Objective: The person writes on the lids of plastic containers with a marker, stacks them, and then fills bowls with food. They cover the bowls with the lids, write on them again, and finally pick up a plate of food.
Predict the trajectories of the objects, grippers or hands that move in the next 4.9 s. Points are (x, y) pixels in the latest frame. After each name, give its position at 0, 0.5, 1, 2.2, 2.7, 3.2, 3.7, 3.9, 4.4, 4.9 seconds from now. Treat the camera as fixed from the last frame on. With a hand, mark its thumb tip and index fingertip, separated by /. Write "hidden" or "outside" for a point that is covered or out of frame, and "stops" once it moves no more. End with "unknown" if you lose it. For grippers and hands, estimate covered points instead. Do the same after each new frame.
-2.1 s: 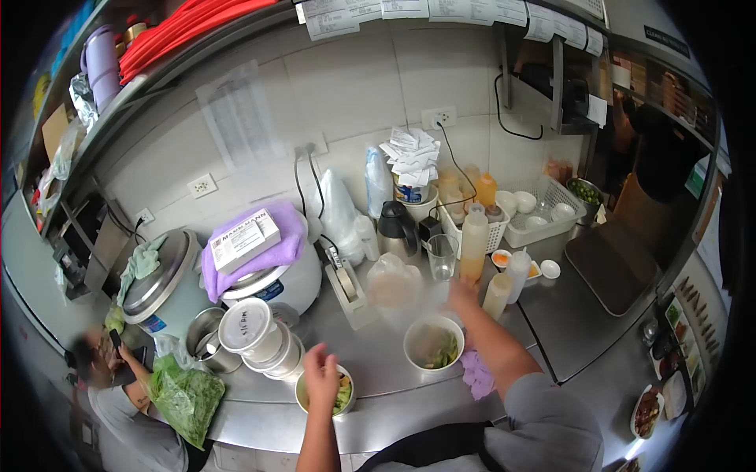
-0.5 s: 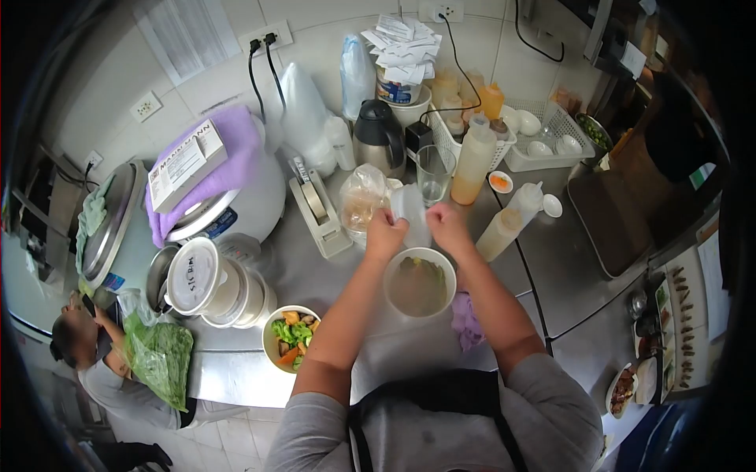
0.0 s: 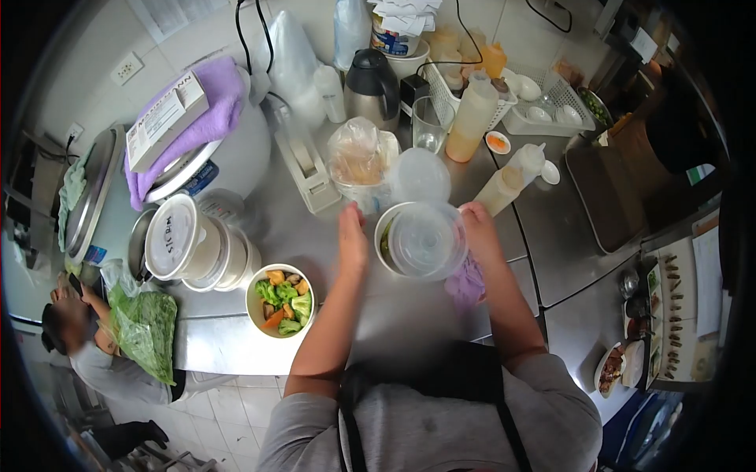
white paper bowl of greens: (408, 240) (409, 245) (408, 285) (214, 339) (198, 320) stops
white paper bowl of broccoli and carrots: (281, 301) (281, 301) (281, 301) (281, 301) (281, 301) (281, 301) (281, 301) (281, 301) (280, 291) (310, 310)
clear round plastic lid: (426, 241) (409, 243) (408, 282) (210, 339) (191, 321) stops
clear round plastic lid: hidden hidden hidden hidden hidden hidden (276, 296) (270, 305) (271, 295) (300, 310)
stack of translucent plastic lids: (419, 178) (419, 178) (419, 178) (426, 188) (410, 209) (408, 261) (419, 208) stops
left hand: (350, 209)/(358, 205) (378, 237)/(374, 222) (384, 250)/(388, 246) (166, 360)/(167, 351) (172, 334)/(166, 329) (397, 277)/(401, 281) (298, 336)/(294, 337) (288, 345)/(284, 341) (245, 309)/(232, 293) (272, 285)/(276, 279)
right hand: (466, 208)/(462, 208) (427, 214)/(435, 211) (415, 242)/(416, 241) (421, 208)/(425, 201) (412, 226)/(419, 225) (408, 307)/(397, 279) (444, 226)/(448, 197) (325, 281)/(322, 254) (287, 258)/(284, 249) (299, 273)/(301, 272)

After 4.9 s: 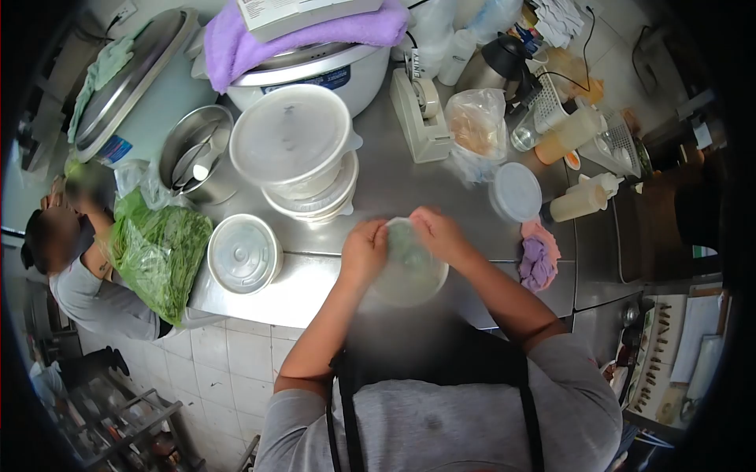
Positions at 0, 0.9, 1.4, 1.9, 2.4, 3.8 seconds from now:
white paper bowl of broccoli and carrots: (406, 263) (392, 248) (381, 240) (378, 230) (414, 227) (485, 241)
clear round plastic lid: (406, 262) (399, 250) (383, 238) (378, 226) (421, 227) (496, 242)
stack of translucent plastic lids: (515, 192) (479, 253) (509, 320) hidden hidden hidden
left hand: (383, 227)/(384, 221) (400, 219)/(394, 197) (411, 203)/(400, 188) (392, 189)/(379, 183) (406, 198)/(394, 204) (432, 149)/(423, 151)
right hand: (415, 221)/(413, 220) (454, 296)/(460, 266) (488, 349)/(489, 340) (525, 401)/(525, 401) (502, 370)/(501, 367) (499, 266)/(500, 270)

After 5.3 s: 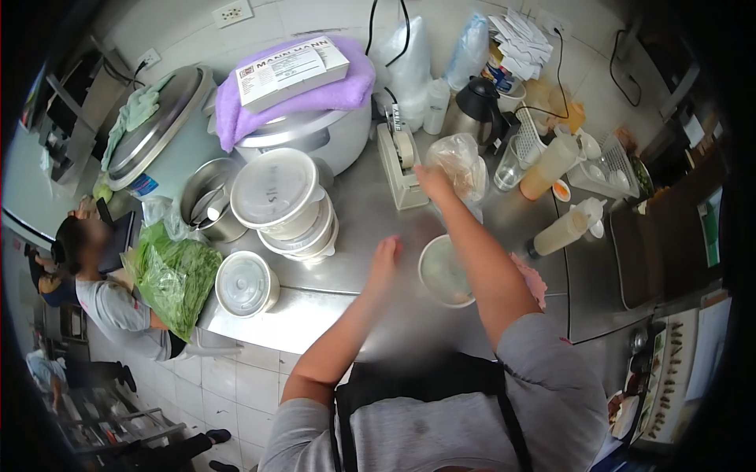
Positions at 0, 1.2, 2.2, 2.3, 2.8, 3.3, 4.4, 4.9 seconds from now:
white paper bowl of greens: (248, 284) (248, 284) (244, 289) (244, 289) (258, 289) (216, 302) (243, 293) (243, 293)
clear round plastic lid: (243, 283) (243, 283) (244, 287) (244, 288) (258, 288) (216, 302) (243, 292) (242, 292)
white marker pen: hidden hidden hidden hidden hidden (285, 311) (254, 280) (255, 280)
left hand: (389, 240)/(396, 236) (184, 276)/(189, 280) (217, 296)/(221, 285) (218, 297)/(225, 287) (246, 308)/(247, 311) (287, 349)/(289, 336) (244, 304)/(240, 306) (243, 305)/(239, 307)
right hand: (419, 166)/(423, 175) (305, 307)/(317, 307) (263, 300)/(258, 291) (304, 316)/(298, 307) (397, 116)/(405, 115) (266, 330)/(266, 319) (241, 291)/(247, 291) (243, 290)/(249, 289)

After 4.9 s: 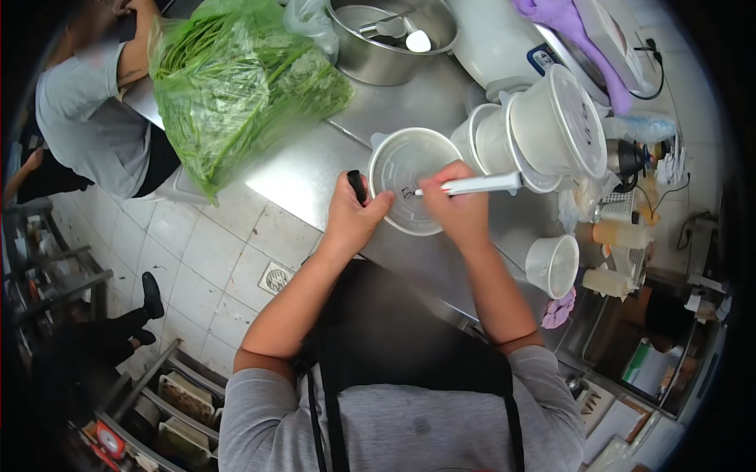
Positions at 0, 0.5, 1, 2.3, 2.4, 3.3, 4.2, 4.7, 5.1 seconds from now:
white marker pen: (470, 185) (480, 178) (497, 172) (491, 167) (492, 167) (588, 281) (586, 271) stops
black marker cap: (357, 185) (357, 185) (352, 186) (346, 190) (346, 190) (360, 203) (545, 300) stops
left hand: (390, 195)/(369, 190) (391, 194)/(369, 188) (385, 195)/(363, 189) (380, 198)/(359, 192) (379, 197)/(359, 192) (385, 199)/(373, 196) (537, 301)/(557, 285) (540, 302)/(557, 287) unknown
right hand: (428, 181)/(440, 186) (436, 174)/(445, 181) (449, 165)/(460, 174) (450, 161)/(460, 171) (450, 161)/(460, 171) (577, 268)/(576, 271) (573, 261)/(574, 267) (574, 259)/(573, 265) (581, 258)/(580, 263)

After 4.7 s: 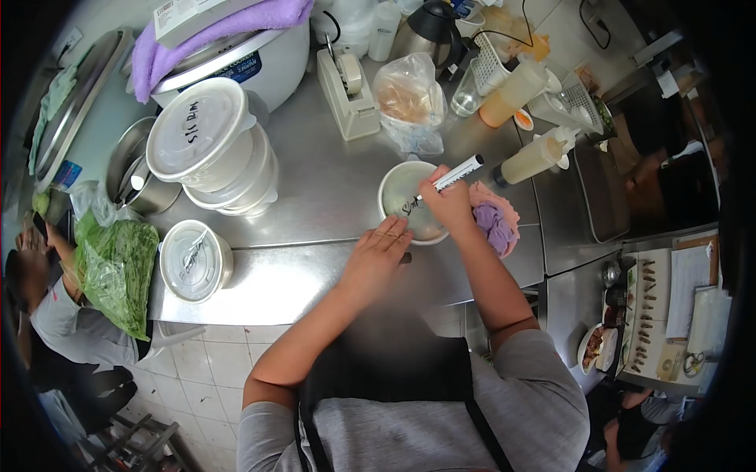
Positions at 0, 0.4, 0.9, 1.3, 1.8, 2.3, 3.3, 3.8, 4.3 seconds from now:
white paper bowl of broccoli and carrots: (417, 203) (417, 203) (418, 203) (418, 204) (274, 277) (165, 252) (154, 216) stops
clear round plastic lid: (417, 203) (417, 203) (417, 203) (417, 203) (264, 282) (155, 255) (141, 212) stops
white marker pen: (451, 177) (457, 172) (459, 173) (479, 178) (363, 298) (198, 274) (388, 107) (367, 22) hidden
black marker cap: (406, 258) (405, 258) (404, 258) (403, 258) (273, 291) (173, 311) hidden hidden hidden
right hand: (423, 182)/(431, 189) (428, 175)/(436, 180) (430, 179)/(438, 183) (459, 163)/(461, 157) (326, 283)/(322, 263) (178, 276)/(173, 257) (371, 98)/(382, 107) (361, 34)/(368, 34) (553, 300)/(550, 298)

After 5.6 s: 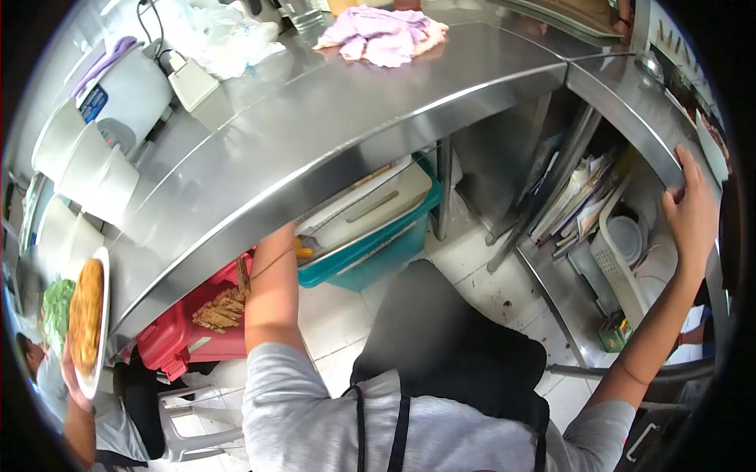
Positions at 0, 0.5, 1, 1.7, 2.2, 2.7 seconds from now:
white plate with omelette: hidden (159, 160) (159, 160) (158, 132) (138, 70) hidden
small clear plastic cup: hidden hidden hidden (167, 363) (42, 234) (133, 121)
left hand: (313, 183)/(307, 171) (301, 154)/(290, 146) (292, 189)/(287, 178) (163, 348)/(182, 330) (22, 243)/(50, 248) (138, 121)/(144, 116)
right hand: (681, 194)/(681, 147) (681, 193)/(684, 147) (687, 192)/(687, 146) (211, 129)/(230, 133) (186, 59)/(225, 47) unknown

